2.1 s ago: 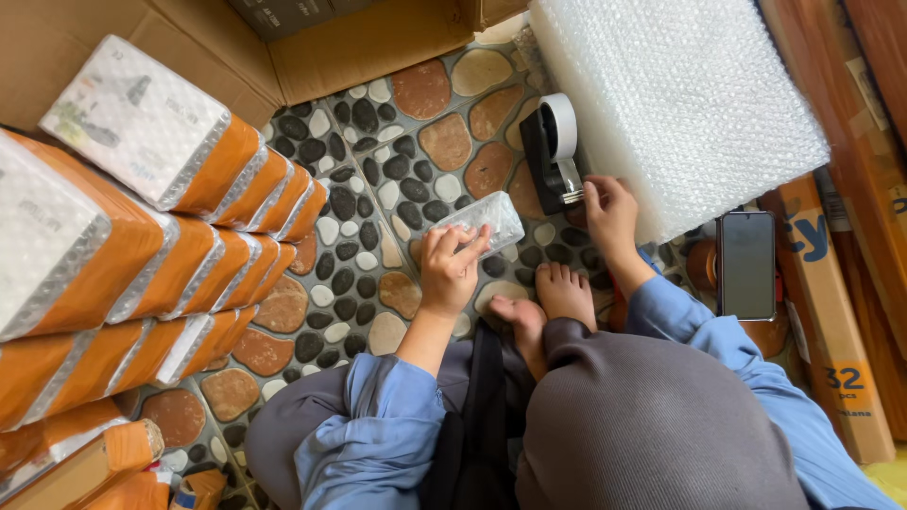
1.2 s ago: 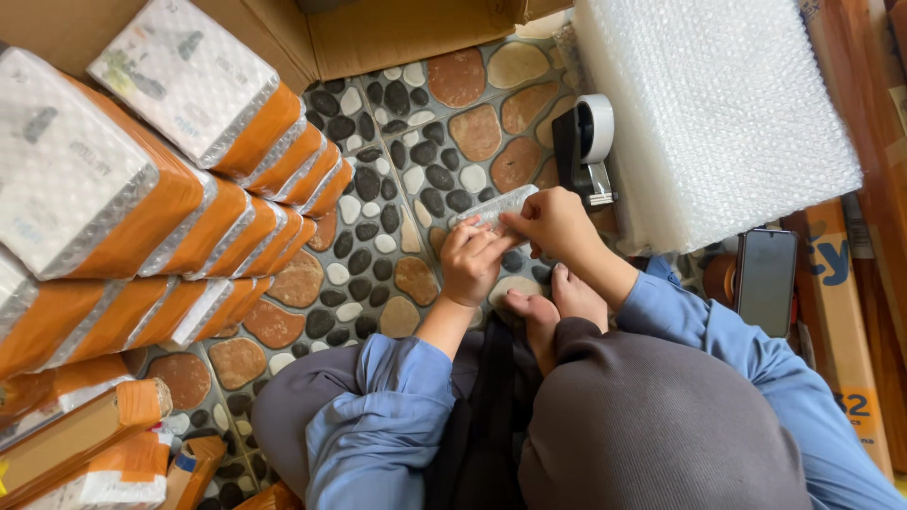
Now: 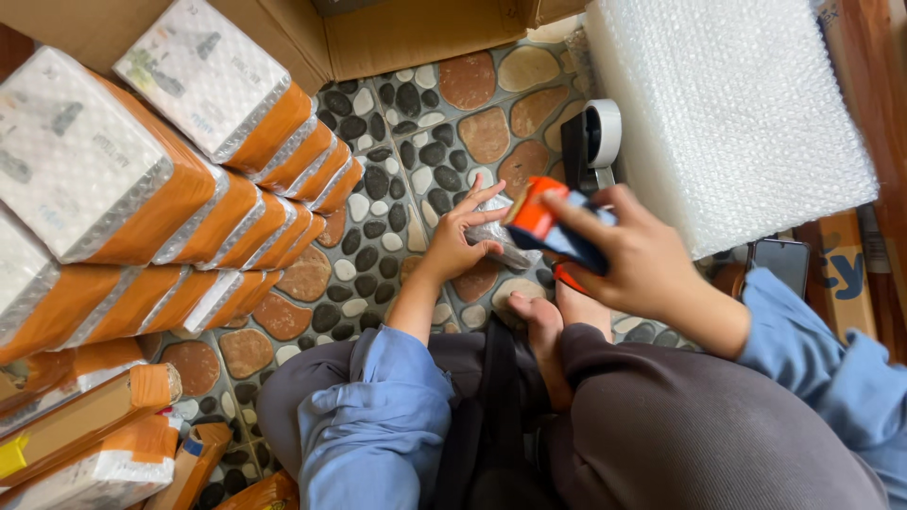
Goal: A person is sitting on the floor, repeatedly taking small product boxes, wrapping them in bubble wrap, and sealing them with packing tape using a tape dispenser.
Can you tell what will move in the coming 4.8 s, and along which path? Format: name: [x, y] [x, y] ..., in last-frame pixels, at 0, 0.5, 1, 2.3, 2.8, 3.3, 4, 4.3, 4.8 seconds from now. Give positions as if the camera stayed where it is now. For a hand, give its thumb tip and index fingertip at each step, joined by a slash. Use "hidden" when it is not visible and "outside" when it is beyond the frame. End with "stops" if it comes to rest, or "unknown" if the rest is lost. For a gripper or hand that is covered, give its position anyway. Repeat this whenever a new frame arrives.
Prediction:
bubble-wrapped product box: [496, 231] [500, 230] [443, 207] [435, 233] [412, 220] [430, 236] [418, 241] [406, 171] [204, 43]
orange and blue handheld tape dispenser: [560, 227] [547, 245] [511, 241] [514, 261] [503, 254] [516, 261] [559, 256] [648, 280] [648, 280]
left hand: [511, 260]/[512, 218] [523, 288]/[539, 194] [430, 238]/[426, 175] [420, 259]/[423, 206] [466, 258]/[484, 222] [424, 259]/[421, 207] [435, 270]/[446, 209] [370, 206]/[342, 179] [174, 80]/[215, 60]
right hand: [571, 279]/[551, 206] [568, 291]/[536, 227] [528, 284]/[496, 227] [535, 304]/[495, 248] [523, 291]/[484, 233] [532, 300]/[497, 236] [560, 287]/[538, 226] [561, 284]/[575, 270] [513, 308]/[564, 296]

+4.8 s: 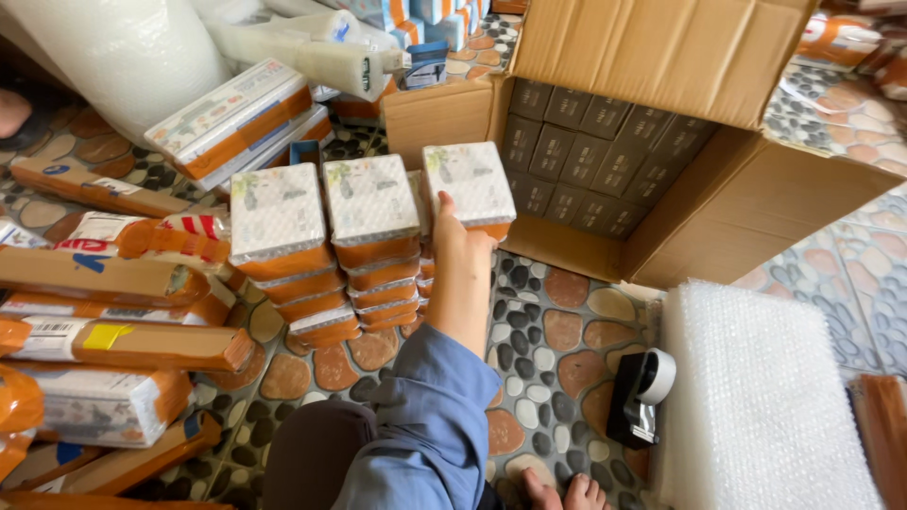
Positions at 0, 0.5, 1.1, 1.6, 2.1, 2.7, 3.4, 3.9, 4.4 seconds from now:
bubble-wrapped product box: [469, 188] [449, 175] stops
bubble wrap sheet: hidden [761, 412] [770, 416] [739, 400] [567, 374] [537, 382] [533, 381] [531, 410] [531, 410]
small white and gray product box: hidden hidden hidden hidden hidden [672, 146] [645, 140] [545, 317] [545, 333]
left hand: [444, 194]/[464, 197] [431, 188]/[452, 201] [528, 281]/[521, 288] [540, 365]/[543, 357] [514, 370]/[515, 326] [501, 372]/[491, 336] [503, 377]/[481, 334] [532, 379]/[507, 325] [527, 370]/[503, 341]
right hand: [528, 476]/[578, 493] outside [725, 471]/[732, 457] [766, 477]/[772, 486] [506, 433]/[496, 409] [644, 171]/[660, 134] [631, 135]/[677, 128] [579, 303]/[591, 307] [554, 353]/[582, 334]

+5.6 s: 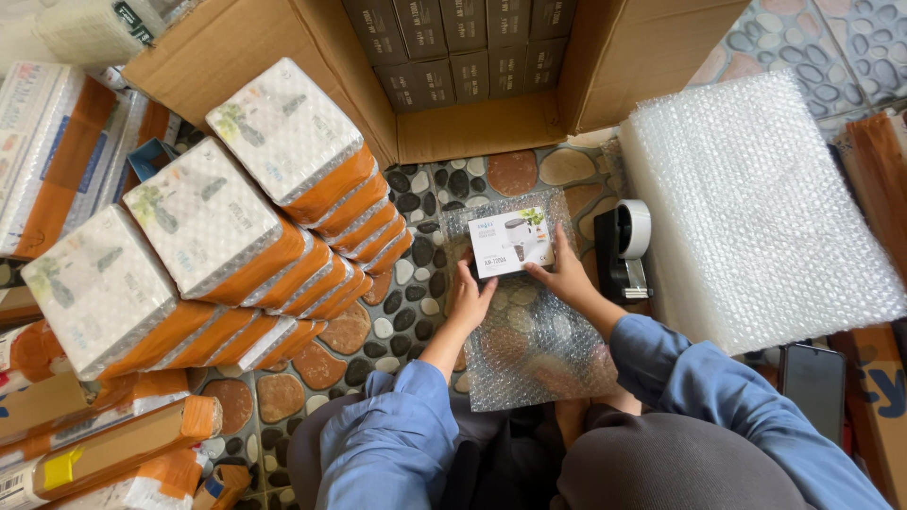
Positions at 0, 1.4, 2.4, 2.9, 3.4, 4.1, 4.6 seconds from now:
small white and gray product box: [512, 241] [525, 310] [514, 311] [513, 307] [523, 312] [520, 312] [516, 315]
left hand: [496, 289]/[472, 264] [491, 272]/[494, 273] [502, 283]/[505, 281] [502, 269]/[499, 273] [515, 282]/[507, 279] [518, 326]/[529, 297] [517, 326]/[527, 304]
right hand: [524, 273]/[557, 229] [519, 269]/[521, 265] [495, 299]/[503, 291] [492, 298]/[504, 286] [519, 341]/[508, 317] [522, 320]/[537, 314] [534, 325]/[527, 306]

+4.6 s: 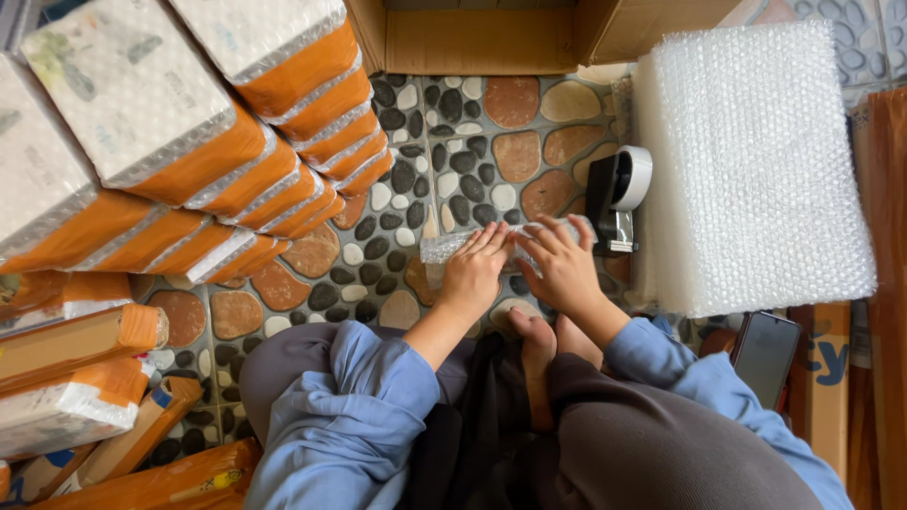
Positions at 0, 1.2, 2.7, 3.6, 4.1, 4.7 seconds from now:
bubble wrap sheet: [503, 251] [510, 243] [511, 236] [521, 269] [525, 253] [528, 260]
small white and gray product box: [503, 255] [512, 246] [510, 240] [521, 272] [524, 255] [527, 261]
left hand: [502, 266]/[516, 244] [501, 257]/[515, 258] [513, 278]/[500, 239] [522, 285]/[518, 283] [524, 284]/[543, 271] [523, 286]/[541, 283]
right hand: [521, 267]/[518, 247] [616, 264]/[613, 268] [533, 264]/[540, 220] [532, 274]/[540, 265] [542, 276]/[548, 275] [627, 261]/[627, 270]

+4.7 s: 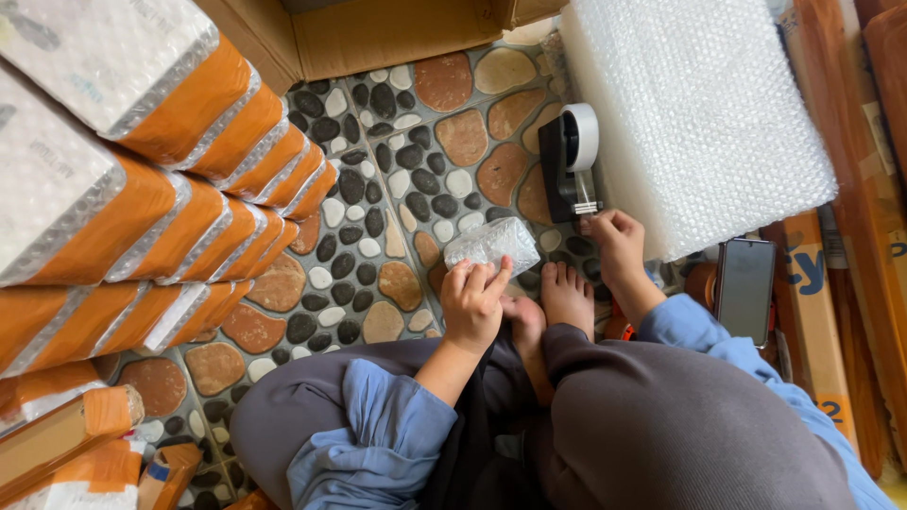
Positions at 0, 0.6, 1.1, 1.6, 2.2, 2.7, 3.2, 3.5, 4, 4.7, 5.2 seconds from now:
bubble wrap sheet: [492, 249] [479, 255] [490, 252] [504, 221] [509, 233] [477, 217] [475, 229] [483, 245] [492, 257] stops
small white and gray product box: [492, 251] [479, 256] [490, 252] [504, 232] [509, 234] [477, 222] [475, 235] [484, 250] [492, 258] stops
left hand: [493, 277]/[510, 270] [492, 280]/[500, 295] [493, 285]/[446, 254] [513, 292]/[463, 237] [500, 280]/[491, 254] [493, 261]/[471, 232] [472, 243]/[472, 237] [483, 263]/[478, 235] [489, 265]/[488, 262] [483, 276]/[501, 271] [486, 277]/[497, 271]
right hand: [593, 223]/[595, 232] [494, 263]/[513, 274] [515, 280]/[536, 280] [543, 254]/[540, 192] [552, 202]/[543, 193] [518, 250]/[505, 209] [492, 227]/[505, 196] [497, 253]/[490, 233] [501, 271]/[512, 258] [603, 206]/[606, 199] [576, 232]/[579, 237]

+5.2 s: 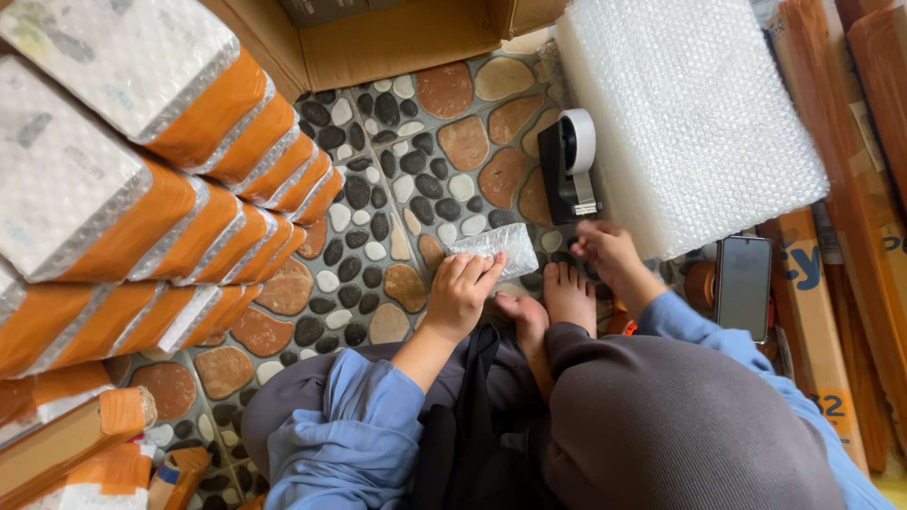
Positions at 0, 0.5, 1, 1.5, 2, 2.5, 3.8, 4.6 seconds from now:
orange and blue handheld tape dispenser: [626, 309] [626, 309] [626, 309] [632, 302] [540, 265] [492, 268] [447, 281] [426, 297]
bubble wrap sheet: [493, 254] [489, 249] [492, 255] [505, 252] [495, 259] [470, 252] [416, 232] [390, 236]
small white and gray product box: [493, 254] [489, 249] [492, 255] [505, 252] [495, 259] [470, 252] [416, 232] [390, 236]
left hand: [494, 273]/[505, 267] [498, 272]/[502, 282] [515, 289]/[503, 265] [512, 287]/[502, 245] [535, 327]/[537, 219] [496, 291]/[497, 229] [466, 282]/[483, 216] [434, 296]/[456, 216]
right hand: [579, 231]/[582, 236] [497, 257]/[519, 272] [550, 292]/[552, 282] [560, 289]/[569, 279] [557, 306]/[522, 260] [539, 300]/[496, 239] [519, 295]/[479, 243] [502, 298]/[462, 246]

